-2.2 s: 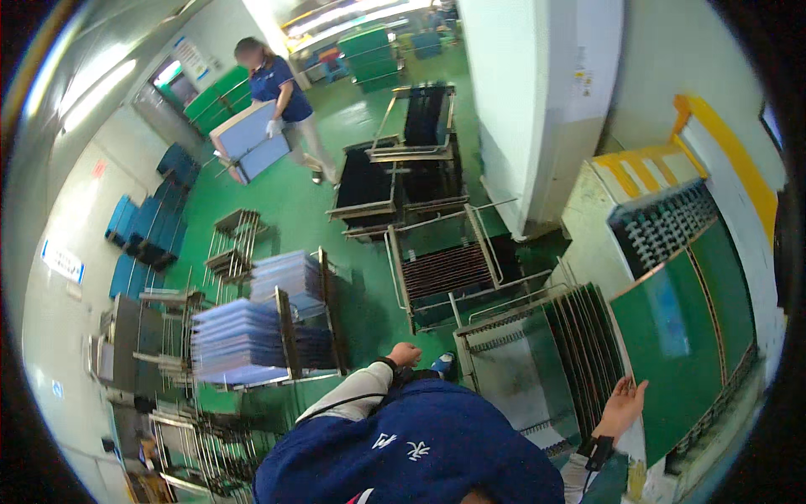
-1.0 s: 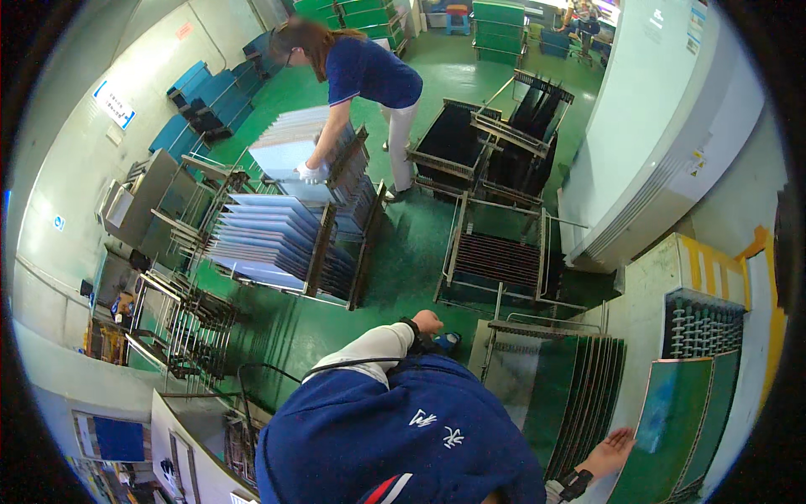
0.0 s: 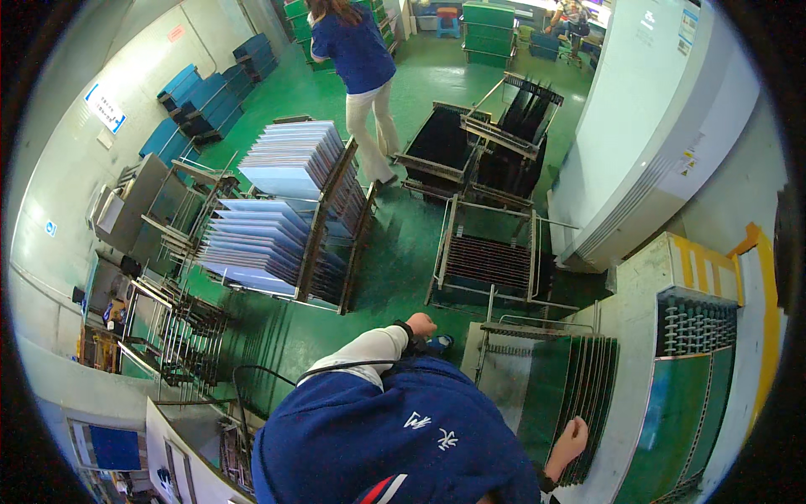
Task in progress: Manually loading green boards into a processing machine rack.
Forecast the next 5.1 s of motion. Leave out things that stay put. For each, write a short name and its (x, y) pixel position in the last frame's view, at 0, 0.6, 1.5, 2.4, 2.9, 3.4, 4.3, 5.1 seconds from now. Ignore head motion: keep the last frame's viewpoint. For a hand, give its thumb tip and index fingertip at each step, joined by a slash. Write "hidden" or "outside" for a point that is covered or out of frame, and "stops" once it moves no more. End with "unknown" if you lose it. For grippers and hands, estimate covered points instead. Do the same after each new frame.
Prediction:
left hand: (435, 327)/(432, 331) (440, 326)/(435, 330) (428, 319)/(423, 324) (424, 314)/(420, 319) (423, 315)/(419, 318) (425, 315)/(421, 319) (423, 318)/(419, 322) (424, 322)/(420, 327)
right hand: (574, 422)/(579, 420) (550, 429)/(563, 424) stops

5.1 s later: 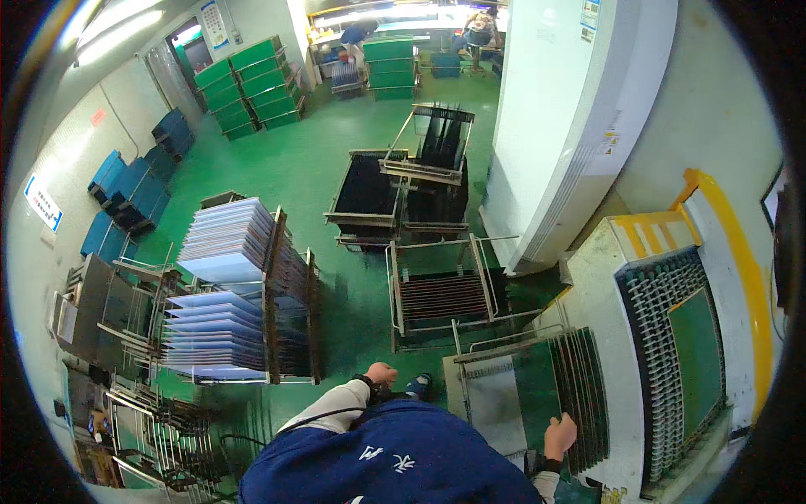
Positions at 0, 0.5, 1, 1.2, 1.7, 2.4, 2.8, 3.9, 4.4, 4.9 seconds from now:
green board with copper edge: (536, 393) (581, 398) (630, 407) (641, 402) (641, 387) (655, 386) (655, 384) (661, 375) (672, 364) (672, 364)
green board with copper edge: hidden hidden hidden hidden (572, 395) (572, 395) (572, 395) (572, 395) (572, 395) (547, 395)
right hand: (554, 422)/(561, 420) (606, 442)/(617, 439) (619, 456)/(618, 450) (621, 447)/(621, 442) (610, 423)/(605, 420) (625, 409)/(619, 407) (628, 406)/(621, 405) (637, 400)/(629, 395) (558, 411)/(567, 405) (548, 412)/(557, 412)

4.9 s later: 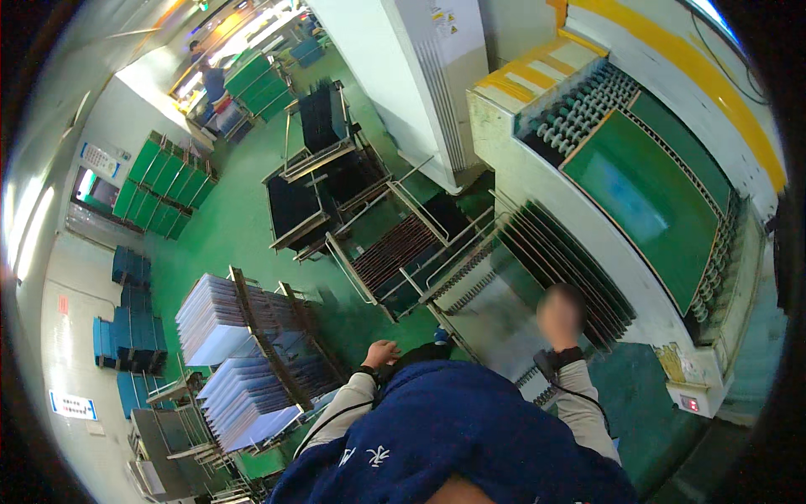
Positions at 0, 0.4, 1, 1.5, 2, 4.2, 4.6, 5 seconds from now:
left hand: (394, 344)/(396, 345) (406, 324)/(405, 324) (424, 301)/(427, 301) (433, 310)/(427, 306) (433, 312)/(428, 312) (444, 305)/(436, 302) stops
right hand: (542, 306)/(552, 300) (548, 301)/(555, 300) (553, 302)/(562, 296) (554, 303)/(562, 299) (555, 305)/(565, 300) stops

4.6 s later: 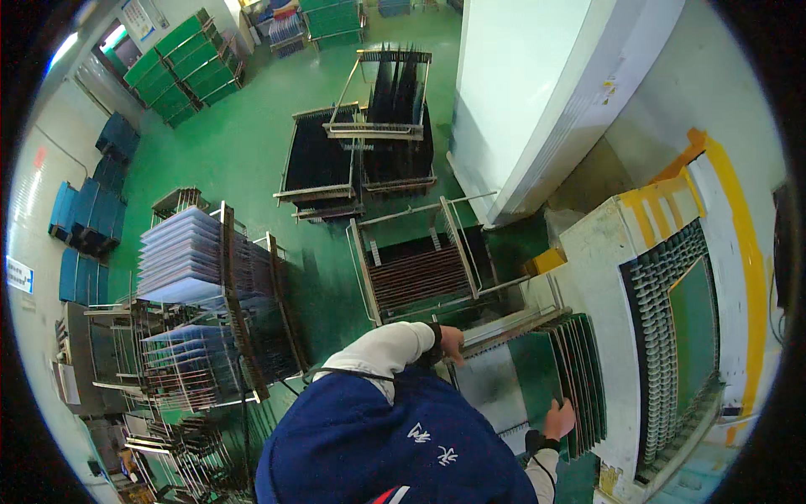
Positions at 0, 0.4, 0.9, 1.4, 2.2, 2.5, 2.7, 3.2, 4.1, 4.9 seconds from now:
green board with copper edge: (535, 378) (537, 382) (535, 382) (536, 382) (530, 393) (556, 411) (601, 416) (649, 401) (692, 400) (699, 392)
left hand: (463, 364)/(450, 356) (463, 364)/(451, 354) (465, 365)/(449, 353) (466, 366)/(450, 351) (462, 362)/(454, 343) (468, 358)/(454, 343) (468, 359)/(452, 343) (460, 359)/(445, 342) (447, 355)/(434, 339) (444, 355)/(433, 340)
right hand: (554, 405)/(563, 403) (554, 404)/(563, 404) (552, 405)/(562, 403) (552, 406)/(561, 405) (548, 407)/(554, 404) (593, 419)/(604, 417) (624, 436)/(633, 430) (613, 443)/(614, 436) (630, 404)/(618, 404) (635, 396)/(625, 391)

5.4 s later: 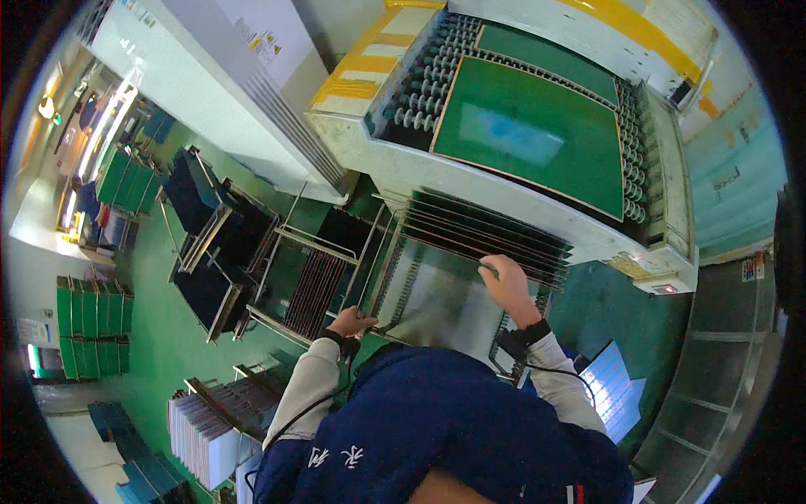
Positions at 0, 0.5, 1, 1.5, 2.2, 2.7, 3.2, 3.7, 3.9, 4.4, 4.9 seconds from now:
left hand: (376, 324)/(360, 321) (378, 319)/(362, 320) (381, 320)/(366, 322) (385, 315)/(370, 319) (386, 313)/(368, 309) (387, 314)/(367, 308) (388, 311)/(370, 304) (386, 313)/(368, 303) (377, 316)/(365, 289) (384, 319)/(378, 315) (387, 316)/(384, 310)

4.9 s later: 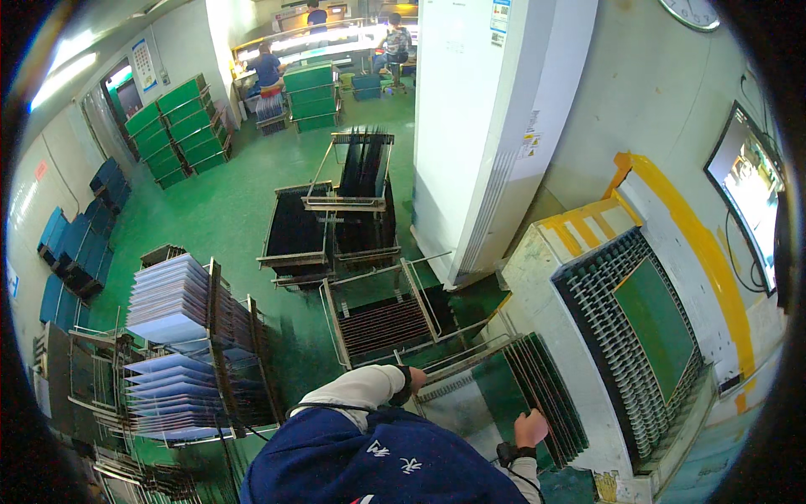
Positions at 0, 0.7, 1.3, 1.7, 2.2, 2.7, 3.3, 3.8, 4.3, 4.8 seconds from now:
green board with copper edge: (501, 394) (501, 392) (499, 392) (500, 394) (501, 393) (499, 396) (513, 395) (582, 392) (619, 380) (633, 355)
left hand: (415, 392)/(416, 386) (413, 390)/(412, 386) (410, 395)/(412, 384) (411, 394)/(414, 387) (410, 393)/(416, 386) (415, 391)/(410, 390) (410, 390)/(410, 386) (409, 390)/(405, 384) (408, 391)/(406, 381) (399, 391)/(398, 382)
right hand: (524, 415)/(531, 417) (523, 415)/(530, 416) (522, 413)/(530, 416) (523, 415)/(531, 418) (524, 415)/(531, 417) (520, 419)/(527, 420) (551, 420)/(559, 420) (595, 441)/(595, 435) (613, 423)/(609, 418) (605, 398)/(596, 392)

